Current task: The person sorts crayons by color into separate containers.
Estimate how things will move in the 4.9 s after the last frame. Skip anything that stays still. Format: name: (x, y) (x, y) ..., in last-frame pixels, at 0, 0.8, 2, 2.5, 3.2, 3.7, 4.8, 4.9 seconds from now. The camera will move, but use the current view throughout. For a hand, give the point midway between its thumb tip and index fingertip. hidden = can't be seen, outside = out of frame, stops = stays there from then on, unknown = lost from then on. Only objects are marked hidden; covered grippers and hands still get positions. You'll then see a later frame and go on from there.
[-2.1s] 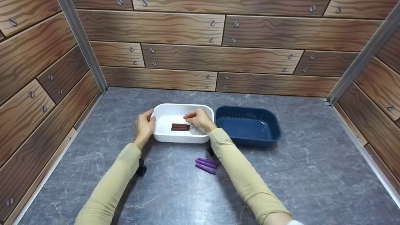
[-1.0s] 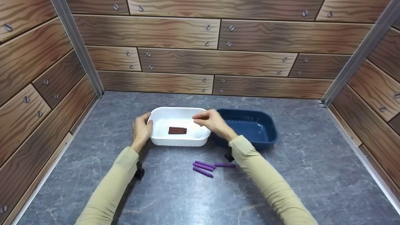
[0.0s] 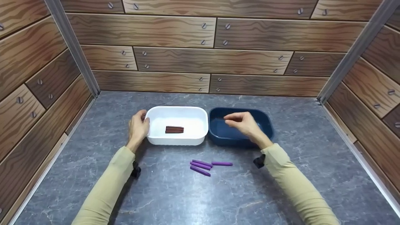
left hand: (155, 117) (156, 115) (191, 132) (198, 151) (203, 162) (203, 165) (203, 161) (203, 161)
right hand: (230, 123) (268, 120) (272, 120) stops

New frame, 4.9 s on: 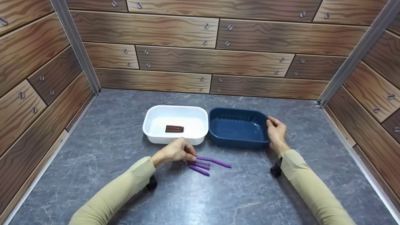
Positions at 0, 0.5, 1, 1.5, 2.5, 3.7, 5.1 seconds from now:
purple crayon: (202, 159) (206, 153) (213, 144) (218, 137) (231, 130) (242, 127) (239, 135)
left hand: (202, 161) (206, 156) (212, 149) (217, 141) (231, 134) (242, 130) (239, 136)

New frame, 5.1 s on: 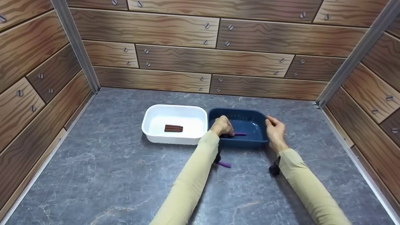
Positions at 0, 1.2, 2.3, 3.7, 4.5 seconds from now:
left hand: (239, 136) (244, 126) (229, 137) (221, 163) (221, 162)

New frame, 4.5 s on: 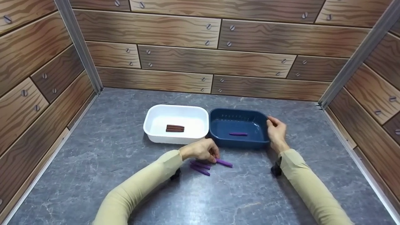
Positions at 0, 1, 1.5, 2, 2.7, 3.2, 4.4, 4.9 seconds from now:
purple crayon: (223, 162) (231, 151) (234, 141) (236, 135) (240, 128) (244, 123) (240, 131) (239, 131)
left hand: (222, 163) (229, 154) (232, 145) (234, 139) (239, 132) (241, 127) (240, 133) (240, 133)

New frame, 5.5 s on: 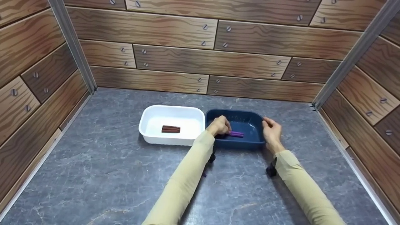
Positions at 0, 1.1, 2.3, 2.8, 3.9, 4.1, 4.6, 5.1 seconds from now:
left hand: (235, 134) (240, 130) (222, 137) (213, 147) (200, 163) (199, 164) (199, 166) (198, 168)

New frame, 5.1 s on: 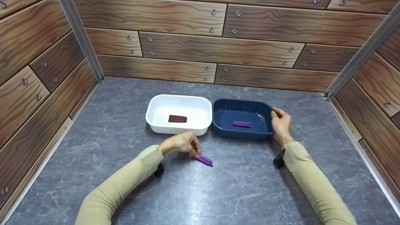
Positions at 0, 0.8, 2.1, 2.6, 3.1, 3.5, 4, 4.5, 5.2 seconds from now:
purple crayon: (203, 158) (203, 158) (214, 143) (220, 138) (228, 129) (232, 124) (236, 119) (240, 116) (244, 115)
left hand: (204, 158) (205, 157) (214, 146) (221, 140) (228, 132) (231, 127) (236, 122) (239, 120) (244, 118)

